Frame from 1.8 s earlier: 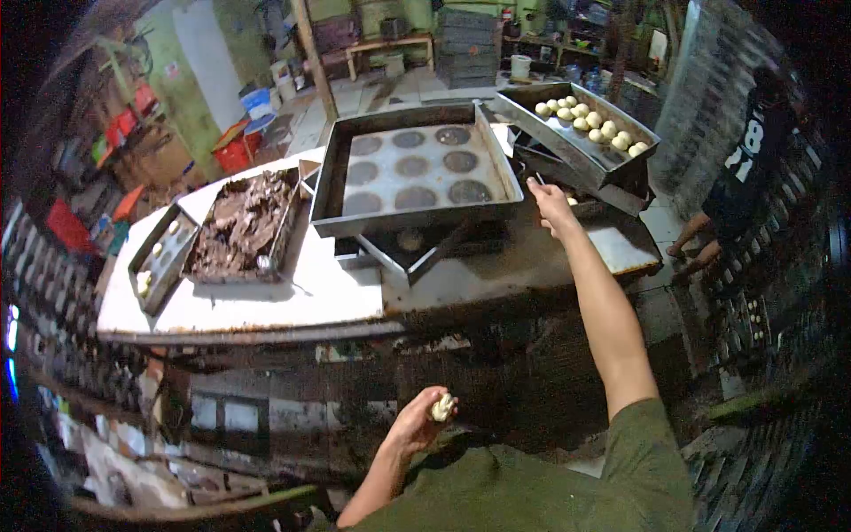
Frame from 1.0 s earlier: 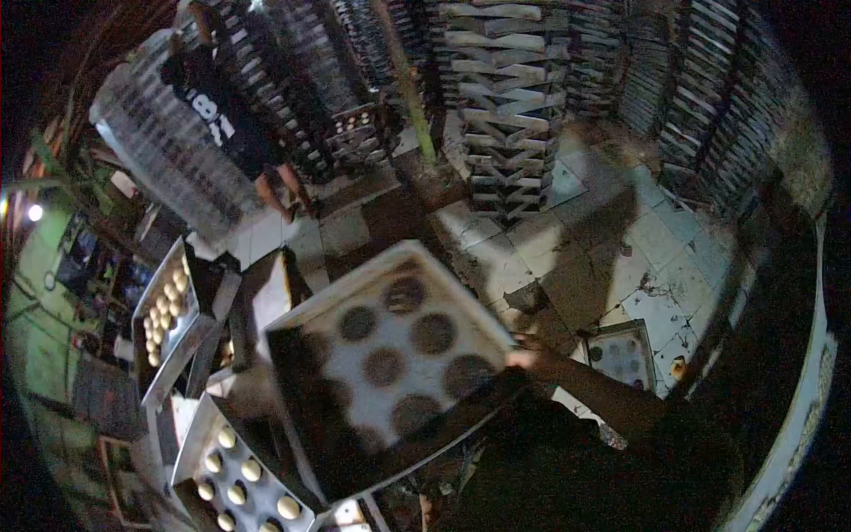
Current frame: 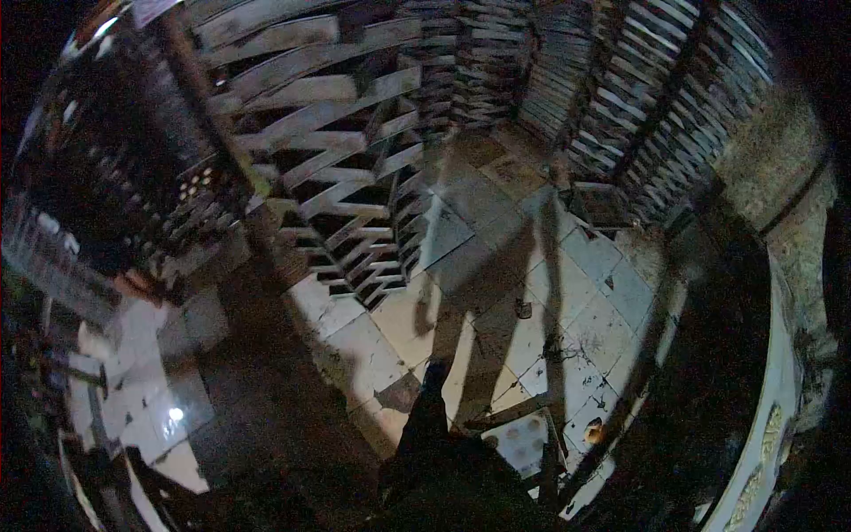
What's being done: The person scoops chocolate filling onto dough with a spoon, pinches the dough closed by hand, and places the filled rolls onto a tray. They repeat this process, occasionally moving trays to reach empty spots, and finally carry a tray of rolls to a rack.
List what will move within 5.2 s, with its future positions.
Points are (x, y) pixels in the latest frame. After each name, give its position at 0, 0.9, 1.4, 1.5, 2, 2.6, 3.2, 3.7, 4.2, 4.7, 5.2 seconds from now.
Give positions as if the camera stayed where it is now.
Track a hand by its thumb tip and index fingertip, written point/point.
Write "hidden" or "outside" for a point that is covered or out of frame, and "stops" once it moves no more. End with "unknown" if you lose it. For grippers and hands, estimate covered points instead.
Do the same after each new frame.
square metal baking tray with nine round marks: (516, 446) (578, 352) (568, 339) (541, 359) (394, 469) outside hidden hidden hidden hidden hidden
pale dough ball: hidden hidden hidden hidden (500, 361) (500, 432) outside hidden hidden hidden hidden
left hand: (337, 356)/(341, 343) (496, 220)/(490, 222) (554, 208)/(554, 210) (575, 221)/(571, 224) (507, 367)/(503, 363) (507, 448)/(505, 443) outside unknown
right hand: (550, 432)/(551, 429) (582, 355)/(581, 359) (493, 317)/(493, 312) (449, 316)/(450, 312) (327, 351)/(330, 363) outside unknown

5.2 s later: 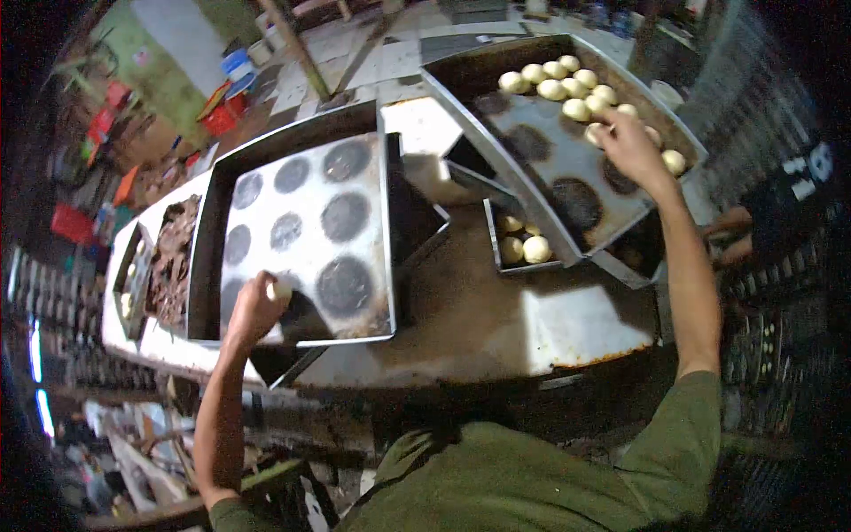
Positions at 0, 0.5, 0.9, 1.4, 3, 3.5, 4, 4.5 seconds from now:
pale dough ball: (278, 290) (474, 344) (442, 364) (390, 394) (275, 288) stops
pale dough ball: hidden hidden hidden hidden (305, 517) (242, 473) (182, 376) (149, 338)
metal spoon: (198, 326) (198, 326) (198, 326) (198, 326) (198, 326) (198, 331) (171, 327) (180, 269)
left hand: (287, 297)/(273, 276) (466, 357)/(459, 332) (352, 450)/(352, 423) (307, 472)/(309, 448) (299, 509)/(309, 504) (239, 475)/(238, 460) (181, 381)/(183, 366) (145, 339)/(152, 330)
right hand: (598, 130)/(600, 119) (491, 303)/(491, 294) (501, 295)/(503, 286) (373, 404)/(374, 382) outside/(309, 530) (198, 370)/(196, 355) (163, 335)/(157, 328) (169, 268)/(170, 261)

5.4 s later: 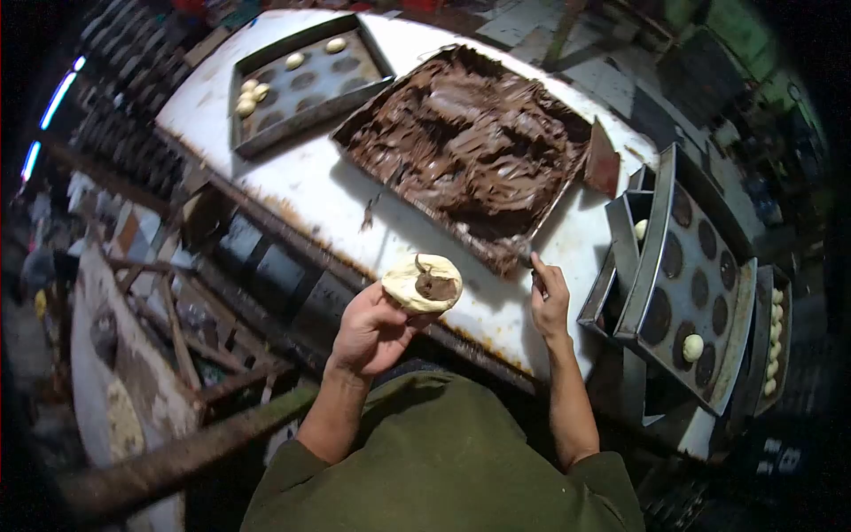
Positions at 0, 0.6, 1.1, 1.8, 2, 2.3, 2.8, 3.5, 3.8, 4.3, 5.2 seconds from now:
pale dough ball: (423, 283) (446, 437) (506, 509) (673, 493) hidden hidden hidden (708, 366) stops
pale dough ball: hidden hidden hidden hidden hidden (769, 390) (769, 390) (769, 390) (769, 390) (769, 390) outside
metal spoon: (529, 262) (526, 288) stops
left hand: (402, 303)/(422, 255) (430, 446)/(436, 422) (501, 520)/(505, 510) (689, 499)/(696, 488) (693, 450)/(707, 439) (670, 457)/(679, 442) (636, 462)/(642, 443) (634, 464)/(632, 455) (562, 438)/(551, 438) (558, 473)/(548, 468) (496, 519)/(496, 503)
right hand: (533, 281)/(528, 256) (459, 468)/(452, 465) (503, 530)/outside (683, 491)/(691, 489) (696, 449)/(704, 440) (681, 415)/(682, 409) (677, 404)/(682, 397) (717, 373)/(721, 356) (787, 375)/(785, 374) (768, 382)/(770, 378) outside

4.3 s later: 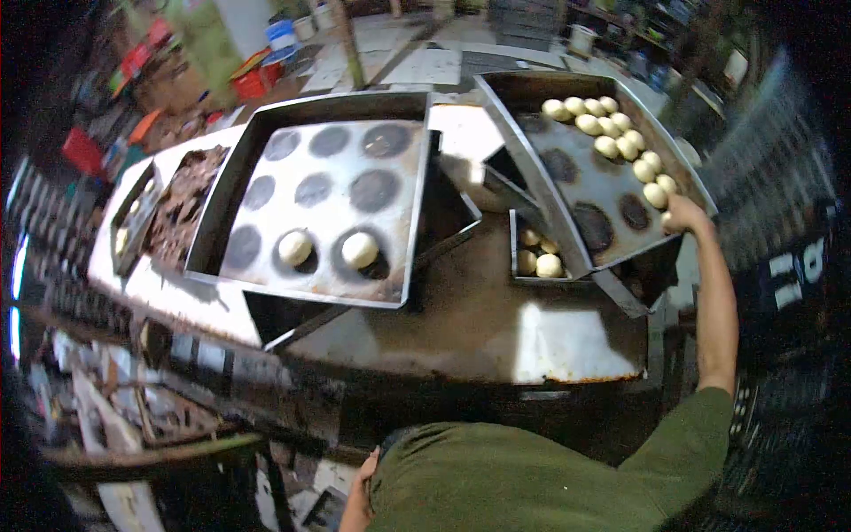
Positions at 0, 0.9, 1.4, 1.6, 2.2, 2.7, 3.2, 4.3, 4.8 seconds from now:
pale dough ball: (669, 218) (212, 466) (194, 355) (183, 327) (137, 272) (127, 278) (166, 336) (229, 412) (390, 376)
metal spoon: (203, 280) (203, 280) (196, 276) (164, 268) (179, 223) (164, 260) (201, 282) stops
left hand: (383, 446)/(384, 444) (215, 453)/(219, 441) (194, 355)/(197, 347) (186, 328)/(191, 312) (136, 276)/(144, 265) (118, 280)/(130, 265) (155, 334)/(164, 317) (225, 411)/(227, 387) (482, 347)/(495, 332)
right hand: (668, 211)/(670, 204) (218, 469)/(216, 467) (193, 294)/(196, 283) (165, 283)/(161, 267) (174, 226)/(178, 219) (167, 260)/(157, 254) (166, 301)/(168, 312) (235, 416)/(238, 406) (510, 331)/(512, 323)

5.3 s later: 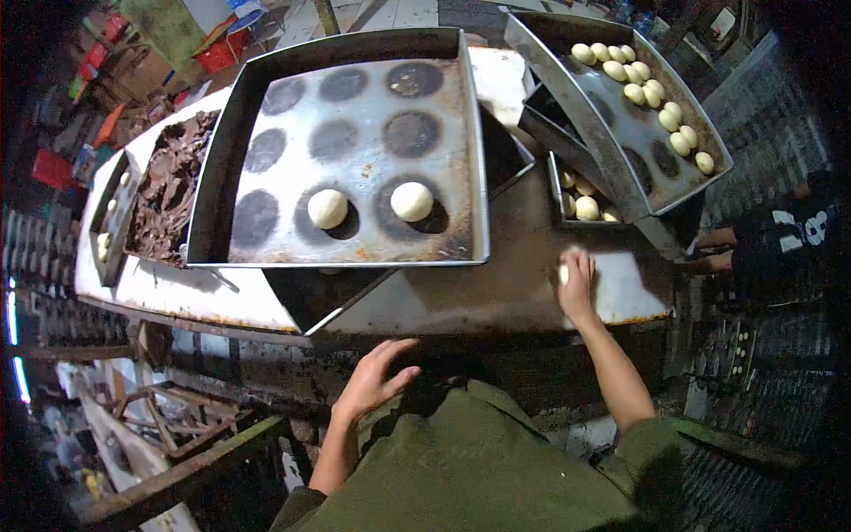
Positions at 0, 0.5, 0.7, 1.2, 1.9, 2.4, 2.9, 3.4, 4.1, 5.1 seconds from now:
pale dough ball: (565, 274) (444, 293) (336, 308) (239, 211) (247, 214) stops
pale dough ball: hidden hidden hidden hidden (679, 123) (320, 466) (224, 432) (192, 321) (126, 264) (136, 357)
metal spoon: (215, 274) (215, 274) (215, 274) (215, 274) (215, 274) (215, 274) (215, 274) (172, 265) (160, 242) (178, 262)
left hand: (421, 366)/(416, 336) (308, 398)/(328, 367) (295, 397)/(312, 366) (355, 408)/(376, 373) (512, 369)/(515, 337) (307, 454)/(316, 431) (212, 438)/(212, 412) (194, 321)/(191, 301) (121, 267)/(129, 252) (129, 365)/(134, 336)
right hand: (559, 269)/(557, 252) (516, 328)/(532, 307) (303, 313)/(305, 282) (226, 225)/(232, 211) (682, 119)/(685, 107) (337, 495)/(322, 493) (191, 341)/(194, 329) (164, 275)/(158, 262) (135, 245)/(137, 237) (158, 296)/(153, 284)

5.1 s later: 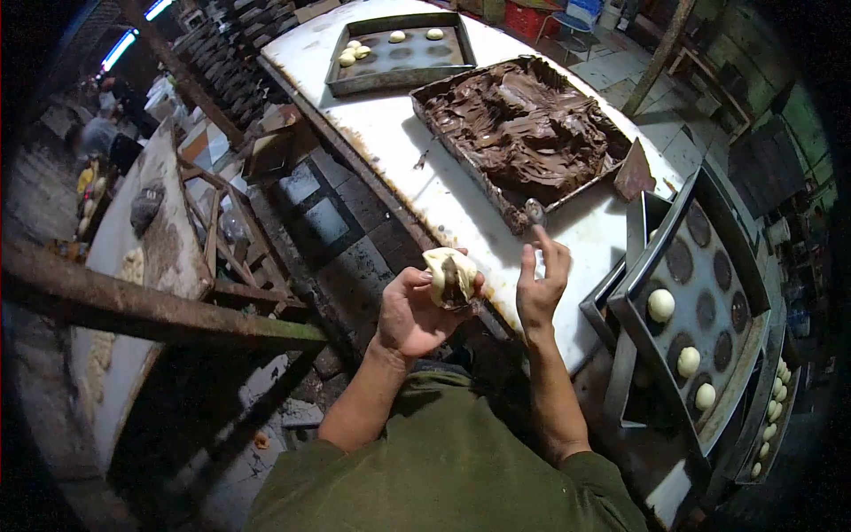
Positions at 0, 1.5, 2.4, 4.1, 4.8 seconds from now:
pale dough ball: (449, 277) (617, 522) (634, 457) hidden (683, 482)
metal spoon: (537, 222) (544, 242) stops
left hand: (422, 270)/(469, 250) (633, 494)/(634, 503) (647, 464)/(654, 442) (646, 490)/(653, 474) (615, 474)/(622, 464)
right hand: (527, 245)/(531, 226) outside (624, 472)/(644, 468) (657, 475)/(661, 470) (687, 476)/(689, 460)

